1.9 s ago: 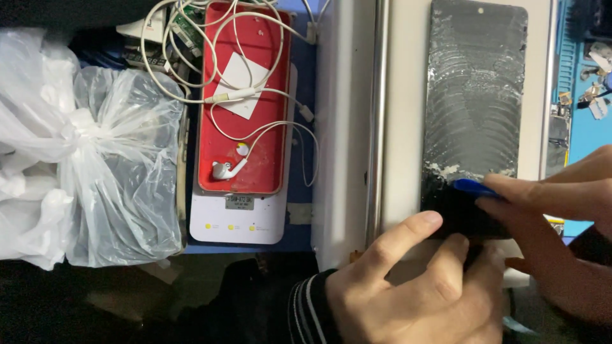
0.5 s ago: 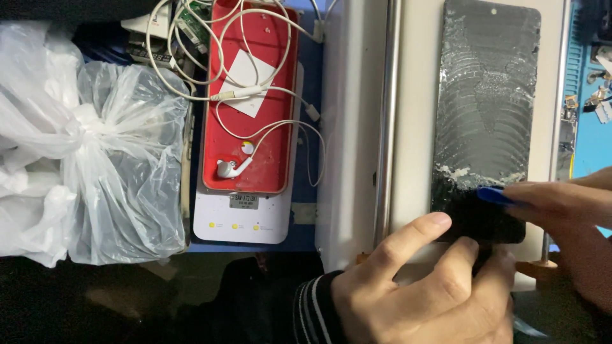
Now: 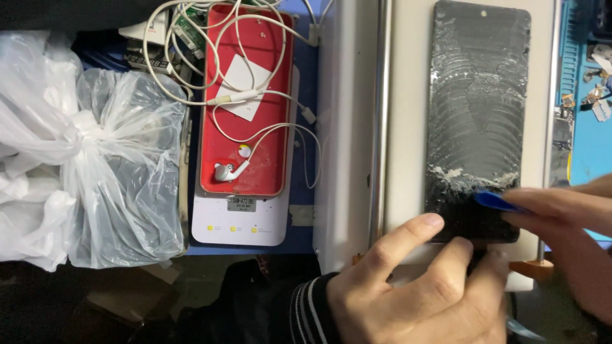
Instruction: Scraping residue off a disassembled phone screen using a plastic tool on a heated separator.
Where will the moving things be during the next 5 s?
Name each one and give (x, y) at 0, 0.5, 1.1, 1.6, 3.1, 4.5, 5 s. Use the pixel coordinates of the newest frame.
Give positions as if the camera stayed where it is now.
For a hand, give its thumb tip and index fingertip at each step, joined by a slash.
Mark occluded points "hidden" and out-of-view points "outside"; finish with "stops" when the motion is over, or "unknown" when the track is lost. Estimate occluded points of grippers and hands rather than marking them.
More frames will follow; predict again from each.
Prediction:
blue plastic scraper tool: (495, 198) (479, 194) (510, 206) (511, 198) (519, 196) (500, 198) (491, 197)
left hand: (486, 267)/(497, 274) (493, 276)/(498, 280) (492, 268)/(504, 283) (493, 272)/(505, 286) (502, 276)/(517, 284) (495, 276)/(502, 286) (489, 275)/(502, 287)

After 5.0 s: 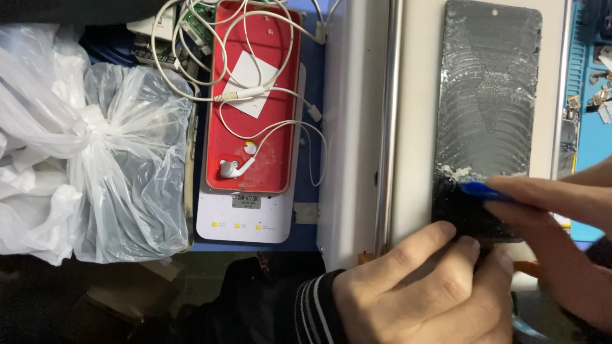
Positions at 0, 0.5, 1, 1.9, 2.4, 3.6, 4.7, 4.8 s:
blue plastic scraper tool: (493, 194) (490, 188) (490, 191) (505, 190) (507, 199) (494, 190) (484, 207) (478, 190)
left hand: (493, 268)/(506, 279) (491, 267)/(501, 278) (491, 266)/(504, 278) (491, 269)/(502, 276) (490, 259)/(506, 272) (495, 268)/(502, 282) (480, 254)/(504, 265) (478, 253)/(504, 263)
right hand: (503, 211)/(499, 187) (497, 207)/(489, 181) (493, 206)/(494, 181) (508, 208)/(506, 187) (509, 218)/(508, 199) (505, 209)/(480, 190) (499, 225)/(511, 222) (494, 224)/(496, 198)

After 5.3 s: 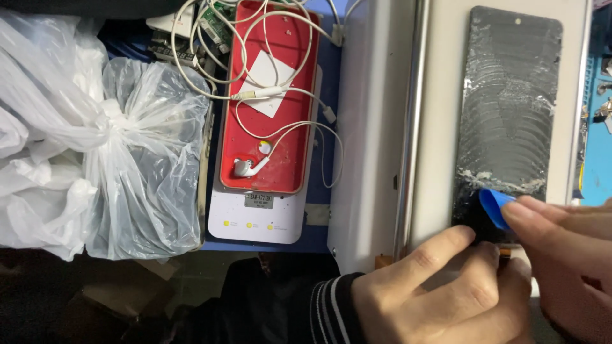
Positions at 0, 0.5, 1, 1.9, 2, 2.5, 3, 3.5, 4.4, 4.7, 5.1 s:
blue plastic scraper tool: (500, 208) (494, 189) (503, 204) (501, 196) (502, 205) (498, 188) (498, 186) (496, 205) (499, 207) (494, 206) (490, 202)
left hand: (500, 256)/(525, 267) (506, 271)/(525, 286) (503, 256)/(525, 267) (506, 266)/(527, 271) (504, 258)/(528, 269) (509, 265)/(532, 273) (512, 267)/(536, 276) (505, 257)/(530, 266) (509, 261)/(532, 269) (507, 266)/(528, 270) (508, 264)/(526, 266)
right hand: (525, 230)/(521, 225) (515, 204)/(507, 198) (512, 235)/(528, 220) (511, 227)/(530, 210) (517, 227)/(524, 220) (497, 220)/(519, 204) (494, 229)/(513, 198) (507, 230)/(521, 214) (501, 239)/(522, 220) (504, 232)/(512, 214) (500, 260)/(503, 214)

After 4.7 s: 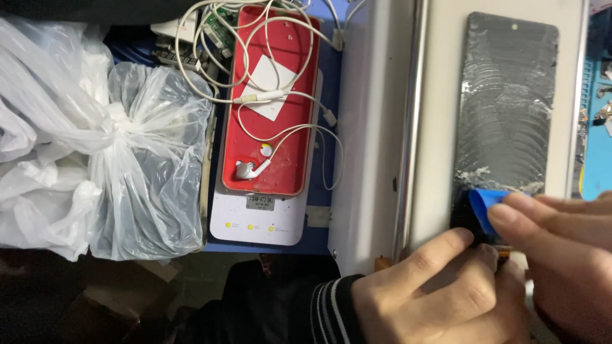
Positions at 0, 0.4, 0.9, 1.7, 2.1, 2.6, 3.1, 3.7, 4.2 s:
blue plastic scraper tool: (491, 208) (488, 204) (494, 186) (514, 195) (508, 192) (499, 191) (514, 200) (513, 198) (495, 179)
left hand: (503, 268)/(524, 272) (504, 266)/(522, 268) (517, 275)/(532, 280) (508, 273)/(527, 285) (504, 272)/(523, 280) (505, 272)/(526, 278) (502, 272)/(522, 281) (501, 265)/(522, 280) (506, 269)/(521, 283)
right hand: (502, 235)/(510, 216) (498, 262)/(501, 217) (493, 246)/(509, 200) (527, 214)/(535, 194) (517, 214)/(521, 189) (486, 238)/(505, 242) (518, 227)/(520, 203) (520, 216)/(523, 198) (509, 182)/(507, 184)

